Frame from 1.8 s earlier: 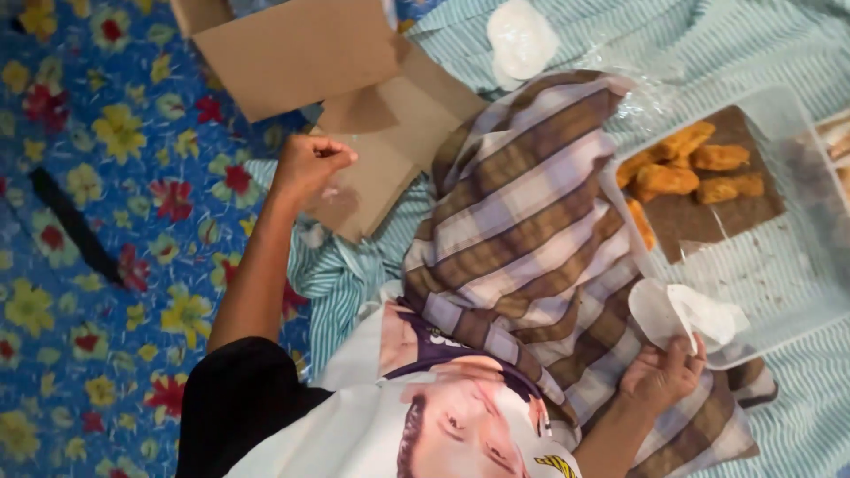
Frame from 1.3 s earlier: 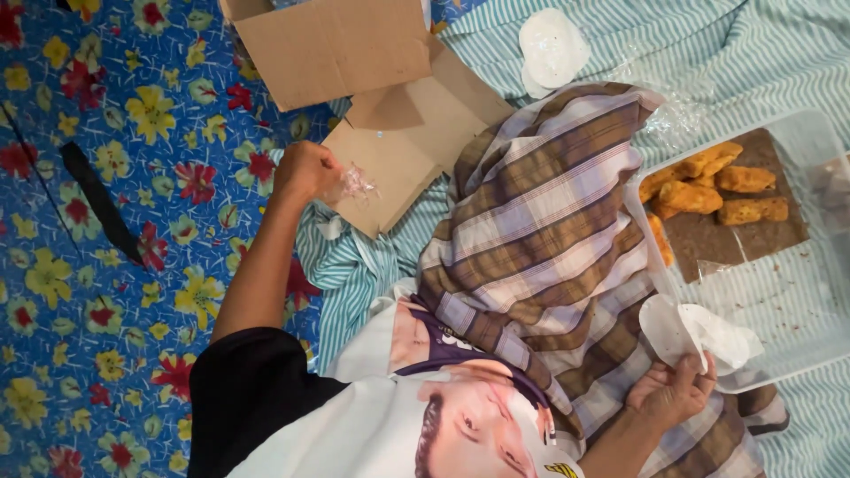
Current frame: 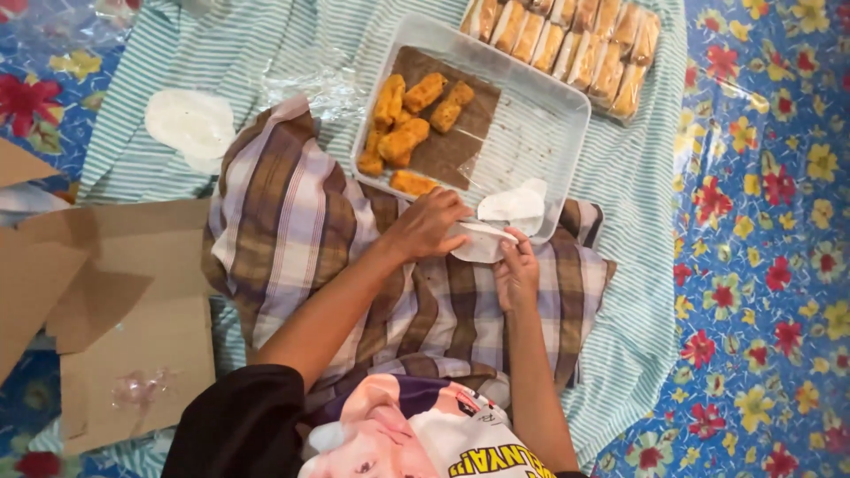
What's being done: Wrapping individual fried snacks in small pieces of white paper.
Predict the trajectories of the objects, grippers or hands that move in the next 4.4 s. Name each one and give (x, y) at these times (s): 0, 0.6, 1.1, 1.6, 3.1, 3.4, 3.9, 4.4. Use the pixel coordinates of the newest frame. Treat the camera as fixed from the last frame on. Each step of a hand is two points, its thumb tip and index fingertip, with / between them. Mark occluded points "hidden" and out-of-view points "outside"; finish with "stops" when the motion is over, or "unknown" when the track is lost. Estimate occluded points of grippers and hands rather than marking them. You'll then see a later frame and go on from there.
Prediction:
white oval paper liner: (481, 242) (487, 234) (496, 232) (497, 232) (457, 130) (402, 73) stops
breaded fried snack roll: (452, 106) (452, 106) (452, 106) (452, 106) (452, 106) (452, 106) (467, 97) hidden
left hand: (469, 241)/(470, 218) (474, 227)/(469, 221) (472, 218)/(475, 204) (476, 228)/(473, 214) (436, 124)/(437, 116) (390, 84)/(380, 76) stops
right hand: (503, 244)/(508, 232) (507, 229)/(513, 225) (537, 221)/(532, 212) (514, 221)/(523, 203) (508, 118)/(488, 120) (467, 125)/(496, 105) (438, 114)/(475, 84) (457, 93)/(474, 89)

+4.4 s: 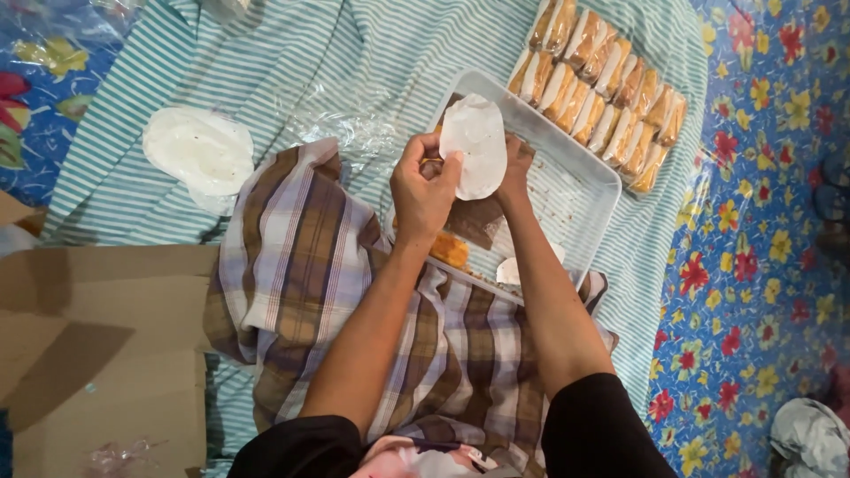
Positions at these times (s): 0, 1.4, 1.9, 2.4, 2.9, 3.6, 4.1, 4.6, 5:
white oval paper liner: (473, 146) (491, 199) (502, 215) (508, 206) (512, 262) (540, 271) (552, 280) (546, 276) (540, 272)
breaded fried snack roll: hidden (520, 221) (518, 217) (509, 216) (511, 261) (546, 270) (556, 281) (551, 276) (544, 272)
left hand: (452, 156)/(446, 144) (480, 192)/(472, 189) (497, 205)/(509, 189) (503, 208)/(503, 185) (515, 248)/(522, 225) (527, 274)/(530, 253) (537, 289)/(541, 265) (533, 290)/(534, 262) (526, 287)/(533, 259)
right hand: (491, 140)/(505, 137) (507, 231)/(531, 184) (499, 235)/(521, 189) (486, 240)/(526, 186) (574, 245)/(513, 221) (602, 276)/(557, 242) (611, 298)/(573, 254) (600, 295)/(569, 244) (593, 289)/(564, 242)

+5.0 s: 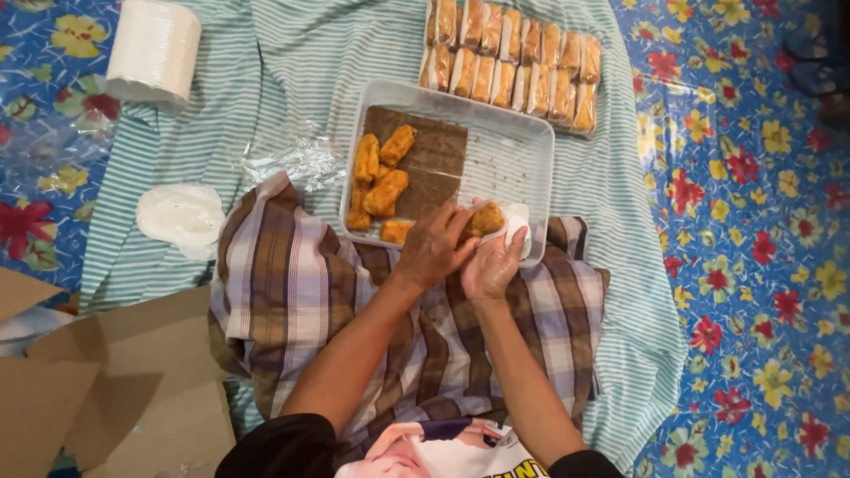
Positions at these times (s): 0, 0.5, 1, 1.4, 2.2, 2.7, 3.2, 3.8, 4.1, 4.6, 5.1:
white oval paper liner: (483, 226) (480, 226) (482, 228) (484, 239) (486, 233) (483, 233) (478, 232) (481, 237) (481, 236) (483, 243) (487, 247)
breaded fried snack roll: (481, 222) (476, 223) (481, 224) (482, 236) (484, 230) (479, 230) (475, 227) (479, 233) (479, 232) (480, 238) (481, 245)
left hand: (479, 244)/(473, 217) (478, 241)/(460, 221) (481, 236)/(462, 225) (475, 229)/(465, 203) (477, 251)/(480, 217) (480, 251)/(476, 218) (473, 248)/(474, 214) (475, 253)/(479, 222) (478, 253)/(481, 220) (479, 258)/(488, 225) (486, 262)/(494, 230)
right hand: (530, 223)/(498, 194) (525, 222)/(499, 195) (529, 226)/(500, 200) (534, 230)/(489, 203) (532, 224)/(499, 202) (533, 219)/(481, 200) (528, 215)/(490, 203) (483, 240)/(498, 223) (493, 243)/(511, 225) (500, 249)/(508, 233) (537, 238)/(506, 236)

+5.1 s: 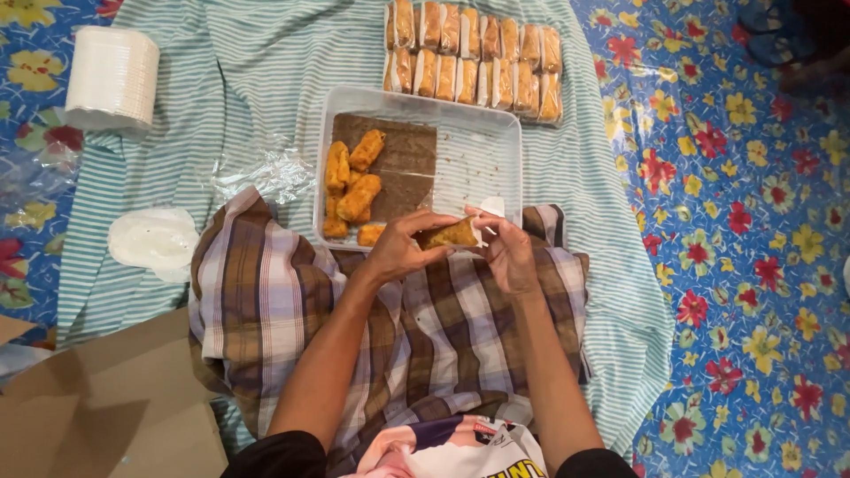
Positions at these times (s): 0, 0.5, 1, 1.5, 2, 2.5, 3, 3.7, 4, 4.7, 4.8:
white oval paper liner: (457, 236) (453, 235) (453, 237) (429, 219) (412, 196) (411, 194) (413, 185) (428, 205) (431, 205) (419, 205) (419, 205)
breaded fried snack roll: (450, 235) (448, 234) (449, 235) (429, 216) (410, 198) (407, 196) (409, 186) (427, 205) (428, 205) (417, 205) (417, 205)
small clear plastic bag: hidden hidden hidden hidden hidden (468, 226) (469, 219) (523, 246) (521, 239) (526, 246) (526, 246)
left hand: (456, 250)/(460, 218) (454, 250)/(459, 218) (452, 252)/(456, 221) (433, 234)/(434, 200) (409, 212)/(404, 186) (404, 213)/(397, 189) (405, 201)/(403, 178) (419, 214)/(417, 205) (420, 212)/(418, 204) (473, 267)/(477, 258) (475, 267)/(479, 259)
right hand: (504, 223)/(475, 224) (479, 222)/(488, 201) (478, 222)/(479, 212) (497, 233)/(498, 214) (493, 242)/(497, 229) (452, 232)/(457, 202) (471, 214)/(472, 207) (525, 246)/(524, 241) stops

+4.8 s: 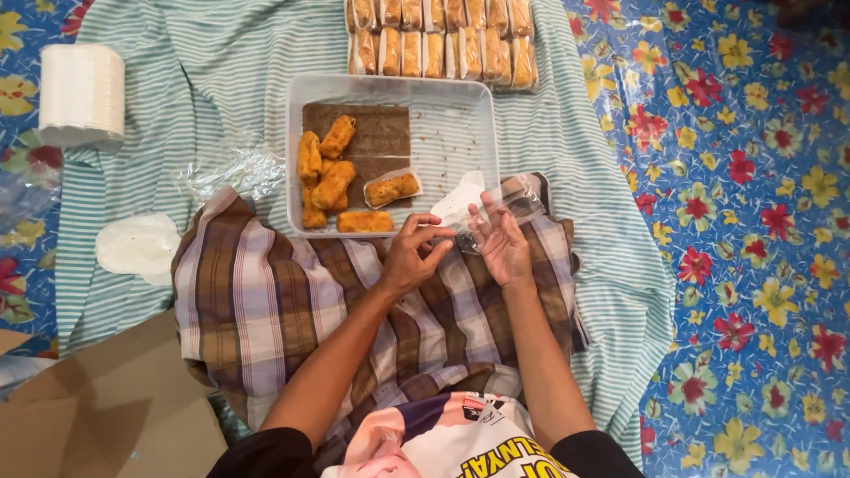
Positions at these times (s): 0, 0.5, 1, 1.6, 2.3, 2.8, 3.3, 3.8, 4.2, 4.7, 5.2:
small clear plastic bag: (501, 216) (495, 213) (495, 211) (489, 212) (485, 214) (476, 214) (475, 215) (484, 223) (488, 215) (496, 222) (517, 224)
left hand: (450, 243)/(452, 234) (445, 238)/(460, 244) (447, 241)/(466, 233) (439, 227)/(447, 217) (440, 227)/(437, 207) (429, 227)/(444, 217) (448, 237)/(450, 205) (456, 245)/(458, 235) (460, 248)/(463, 238) (468, 257)/(467, 241) (416, 210)/(407, 185)
right hand: (506, 215)/(500, 210) (500, 214)/(493, 207) (496, 214)/(489, 192) (511, 215)/(504, 189) (498, 213)/(485, 202) (483, 217)/(470, 205) (515, 206)/(494, 185) (528, 215)/(495, 194) (514, 210)/(487, 190) (514, 207)/(493, 196) (543, 209)/(520, 197)

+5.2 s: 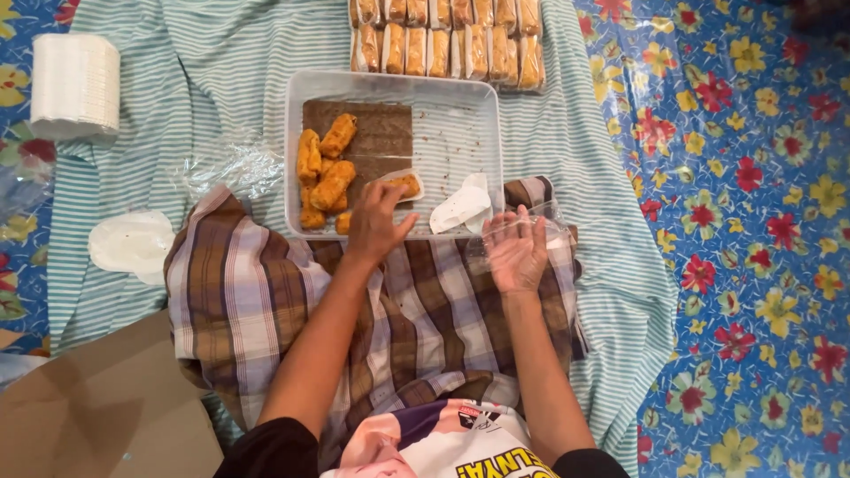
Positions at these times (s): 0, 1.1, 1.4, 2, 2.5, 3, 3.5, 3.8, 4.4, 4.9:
white oval paper liner: (400, 186) (406, 191) (408, 190) (411, 190) (439, 225) (450, 247) stops
breaded fried snack roll: (398, 187) (403, 192) (405, 191) (408, 190) (438, 223) (446, 247) stops
small clear plastic bag: (518, 234) (518, 230) (520, 229) (523, 235) (548, 217) (532, 216) (527, 220) (513, 223) (497, 216) (492, 229)
left hand: (415, 216)/(406, 191) (397, 203)/(391, 188) (398, 203)/(392, 190) (402, 202)/(399, 187) (435, 245)/(436, 215) (441, 264)/(443, 238) (436, 266)/(441, 241) (439, 261)/(442, 236) (445, 256)/(442, 231) (450, 256)/(444, 231)
right hand: (545, 219)/(521, 206) (538, 221)/(517, 202) (542, 222)/(519, 204) (551, 224)/(523, 205) (574, 208)/(547, 188) (546, 201)/(524, 184) (538, 206)/(524, 189) (525, 209)/(509, 188) (492, 214)/(494, 187) (459, 235)/(475, 196)

